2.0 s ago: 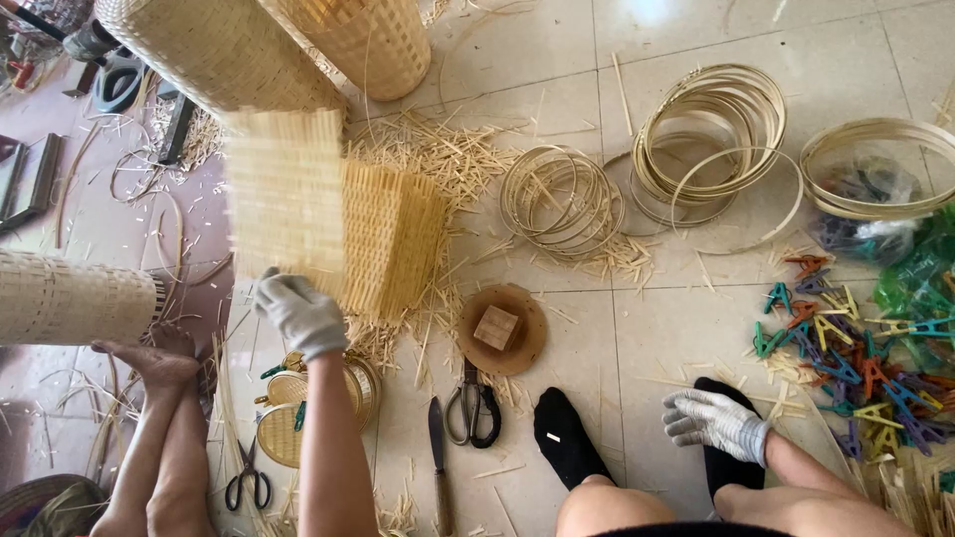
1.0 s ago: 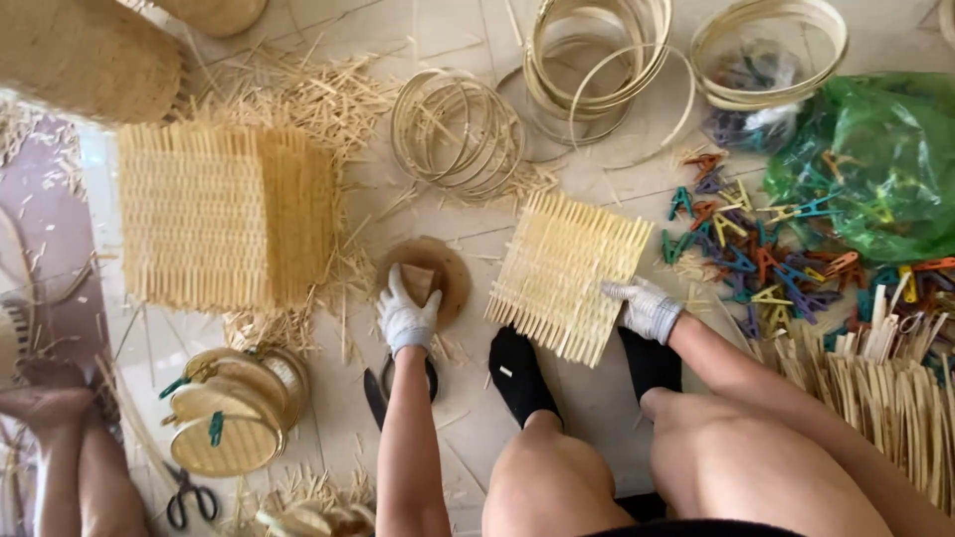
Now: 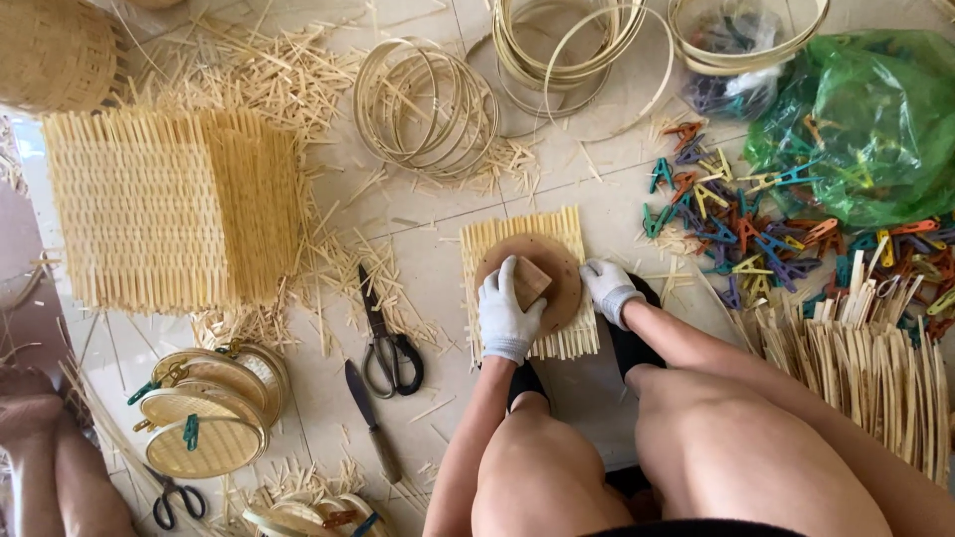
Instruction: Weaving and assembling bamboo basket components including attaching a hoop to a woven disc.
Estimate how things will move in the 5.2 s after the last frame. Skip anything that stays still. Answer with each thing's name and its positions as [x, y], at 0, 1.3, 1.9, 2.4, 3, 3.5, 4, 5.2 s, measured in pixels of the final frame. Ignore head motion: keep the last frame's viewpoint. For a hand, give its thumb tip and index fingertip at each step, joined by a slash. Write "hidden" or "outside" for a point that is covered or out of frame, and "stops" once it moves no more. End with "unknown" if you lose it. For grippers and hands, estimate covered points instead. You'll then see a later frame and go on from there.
woven bamboo mat: [527, 286] [534, 280] [536, 279] [538, 273] [543, 265] [502, 259] [534, 265] [520, 258]
round wooden mold with block handle: [528, 285] [537, 283] [536, 280] [538, 277] [541, 269] hidden hidden hidden
few loose bamboo strips: hidden hidden hidden [453, 286] [308, 349] [340, 349] [312, 314] [312, 314]
left hand: [541, 305]/[511, 258] [459, 327]/[443, 313] [407, 351]/[407, 349] [477, 337]/[475, 340] [355, 399]/[354, 404] [359, 408]/[357, 409] [340, 360]/[317, 357] [512, 319]/[526, 265]
right hand: [580, 266]/[577, 273] [569, 279]/[561, 274] [569, 278]/[560, 273] [572, 273]/[560, 265] [578, 264]/[571, 260] [537, 255]/[500, 258] [582, 269]/[546, 277] [574, 312]/[545, 251]

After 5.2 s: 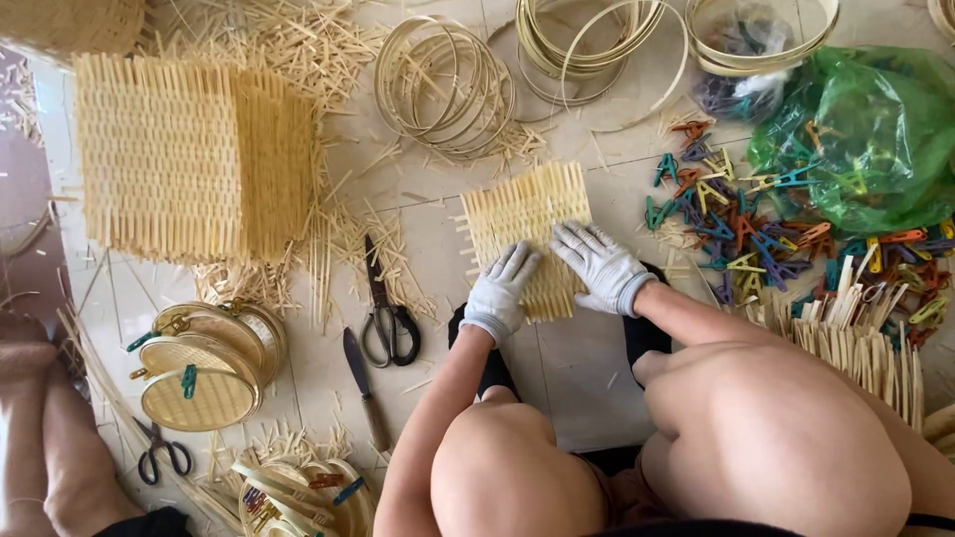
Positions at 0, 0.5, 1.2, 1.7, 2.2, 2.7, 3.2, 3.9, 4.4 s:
woven bamboo mat: [530, 243] [527, 241] [532, 237] [540, 261] [544, 254] [532, 262] [535, 269] [529, 254] [533, 251]
left hand: [516, 302]/[536, 250] [538, 301]/[536, 246] [554, 306]/[551, 253] [566, 303]/[554, 256] [566, 322]/[553, 259] [510, 273]/[478, 258] [501, 278]/[490, 262] [517, 274]/[525, 247] [516, 269]/[523, 243]
right hand: [577, 301]/[554, 238] [561, 301]/[548, 233] [558, 306]/[553, 234] [503, 240]/[505, 210] [535, 243]/[538, 204] [560, 256]/[588, 240] [570, 265]/[576, 255] [556, 247]/[560, 239] [637, 123]/[656, 102]

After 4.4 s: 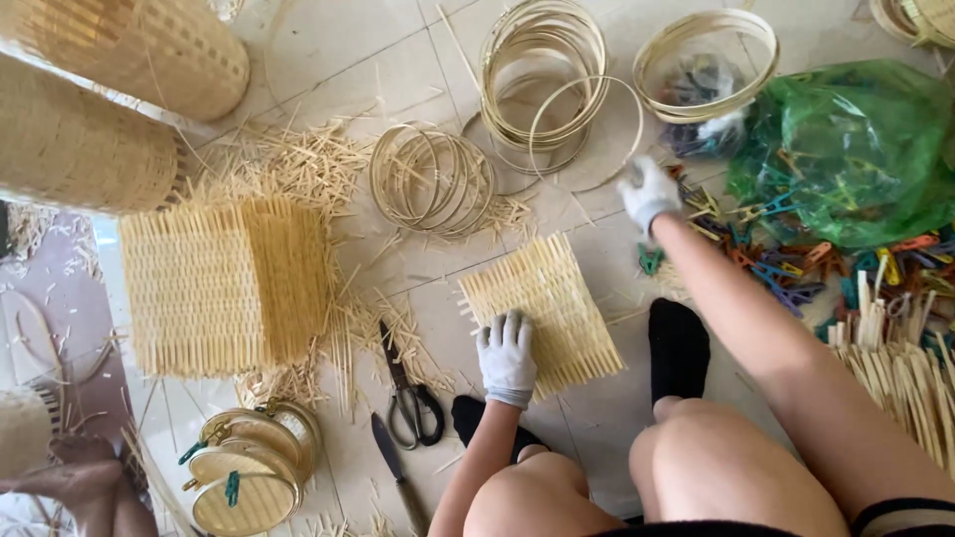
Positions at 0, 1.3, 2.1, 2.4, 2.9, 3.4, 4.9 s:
woven bamboo mat: [540, 315] [543, 316] [535, 317] [535, 317] [535, 317] [535, 317] [538, 337]
thin bamboo hoop: [586, 134] [607, 144] [530, 345] [528, 347] [529, 343] [520, 331] [527, 343]
left hand: [522, 339]/[525, 314] [521, 343]/[528, 315] [475, 355]/[449, 321] [471, 350]/[449, 323] [479, 348]/[463, 321] [481, 337]/[469, 325] [495, 357]/[484, 334]
right hand: [620, 181]/[636, 159] [632, 183]/[647, 170] [579, 318]/[579, 277] [567, 300]/[573, 282] [572, 292]/[571, 276] [565, 287]/[561, 272] [581, 313]/[578, 298]

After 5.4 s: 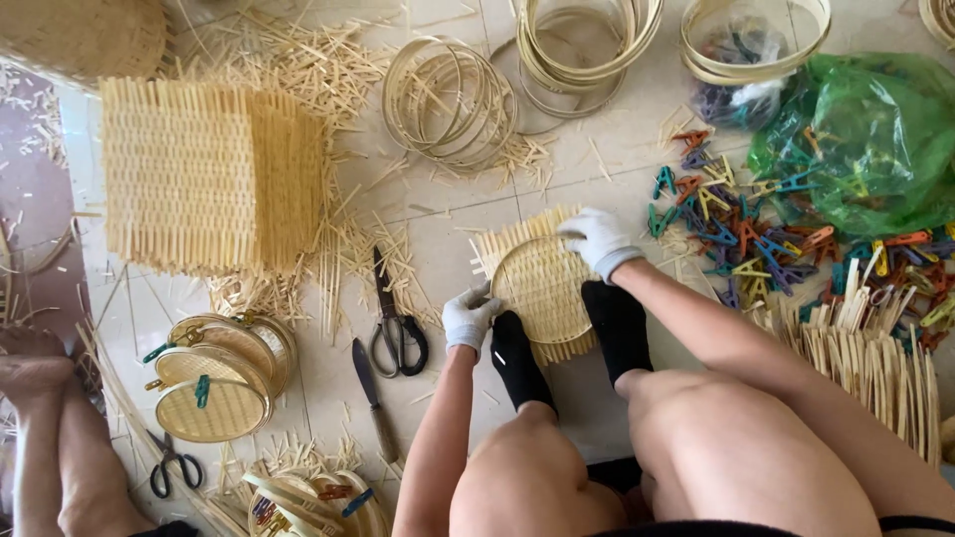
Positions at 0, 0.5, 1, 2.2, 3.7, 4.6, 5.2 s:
left hand: [498, 302]/[489, 284] [521, 248]/[530, 233] [521, 249]/[538, 230] [533, 232]/[532, 231] [509, 275]/[503, 264] [502, 270]/[500, 266] [477, 268]/[491, 269]
right hand: [565, 245]/[559, 230] [567, 248]/[560, 238] [570, 242]/[552, 232] [542, 226]/[548, 234] [516, 259]/[504, 245] [505, 252]/[520, 251] [502, 247]/[500, 232]

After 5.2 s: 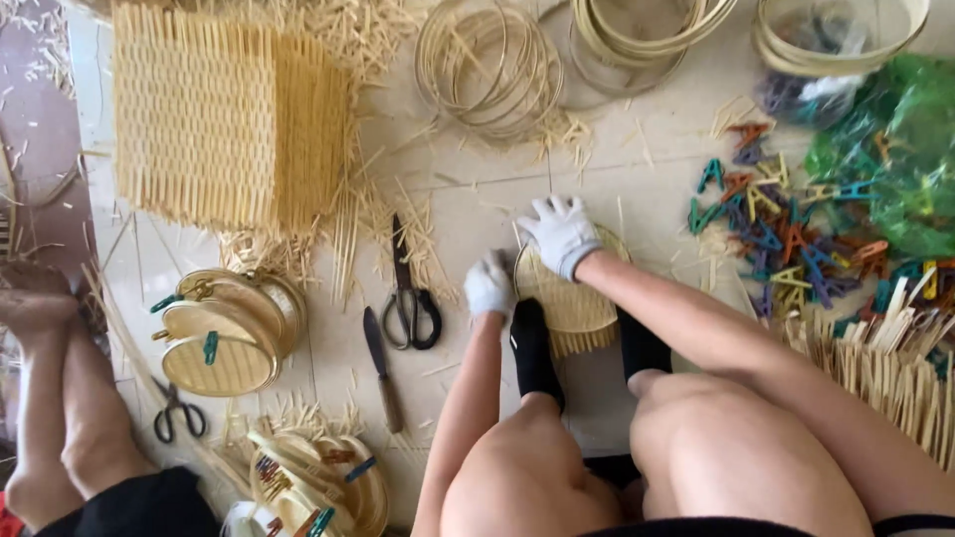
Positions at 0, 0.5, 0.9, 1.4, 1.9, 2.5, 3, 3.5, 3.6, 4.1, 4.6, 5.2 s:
thin bamboo hoop: [571, 280] [571, 285] [574, 295] [587, 273] [582, 305] [581, 294] stops
left hand: [494, 255]/[507, 256] [580, 335]/[597, 362] [582, 339]/[593, 351] [536, 275]/[532, 284] [559, 258]/[552, 253] [557, 253]/[569, 229] [563, 235]/[568, 224] [556, 244]/[563, 231] [552, 258]/[555, 243] [536, 265]/[531, 256] [533, 260]/[531, 263] [533, 286]/[531, 270]
right hand: [522, 235]/[521, 219] [494, 285]/[518, 280] [498, 274]/[527, 277] [580, 194]/[592, 219] [622, 262]/[635, 243] [601, 239]/[584, 226] [574, 230]/[581, 235] [574, 234]/[576, 240] [573, 233]/[579, 241] [541, 252]/[531, 238] [536, 244]/[543, 247] [610, 231]/[610, 241]

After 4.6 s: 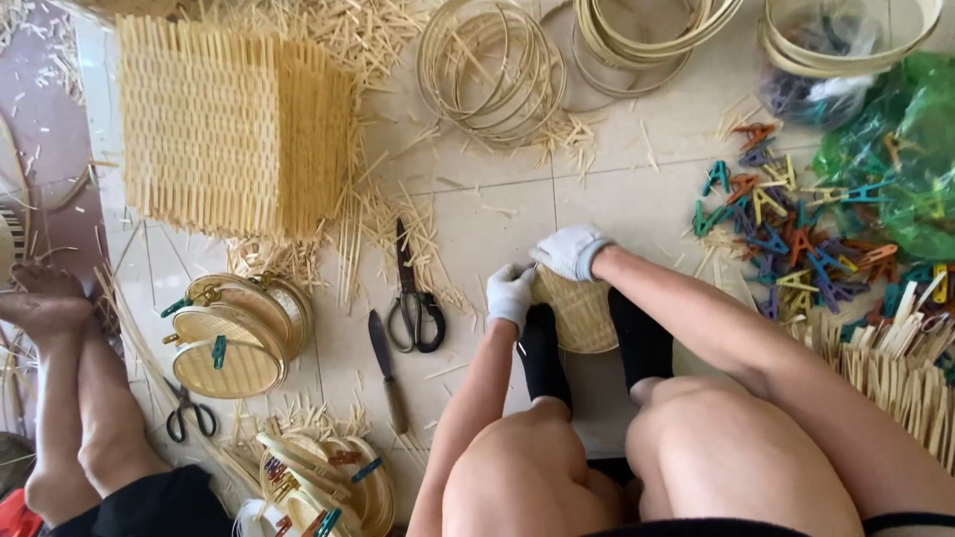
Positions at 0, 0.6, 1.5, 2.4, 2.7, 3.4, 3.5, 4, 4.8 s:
woven bamboo mat: [580, 301] [582, 302] [592, 300] [592, 303] [588, 310] [587, 288] [586, 292] [593, 255] [563, 163]
round wooden mold with block handle: hidden hidden hidden hidden hidden hidden hidden [592, 253] [562, 170]
thin bamboo hoop: [580, 301] [582, 302] [592, 300] [592, 303] [588, 310] [587, 288] [586, 292] [593, 255] [563, 163]
left hand: [532, 272]/[530, 274] [532, 298]/[530, 281] [535, 295]/[529, 277] [527, 283]/[523, 273] [535, 285]/[534, 281] [531, 292]/[528, 292] [531, 293]/[527, 289] outside/[12, 248] [38, 331]/[45, 296]
right hand: [534, 257]/[542, 259] [609, 243]/[610, 251] [627, 242]/[626, 231] [637, 259]/[639, 253] [588, 251]/[587, 250] [623, 257]/[630, 245] [624, 265]/[626, 249] [630, 293]/[625, 289] [524, 218]/[551, 124]

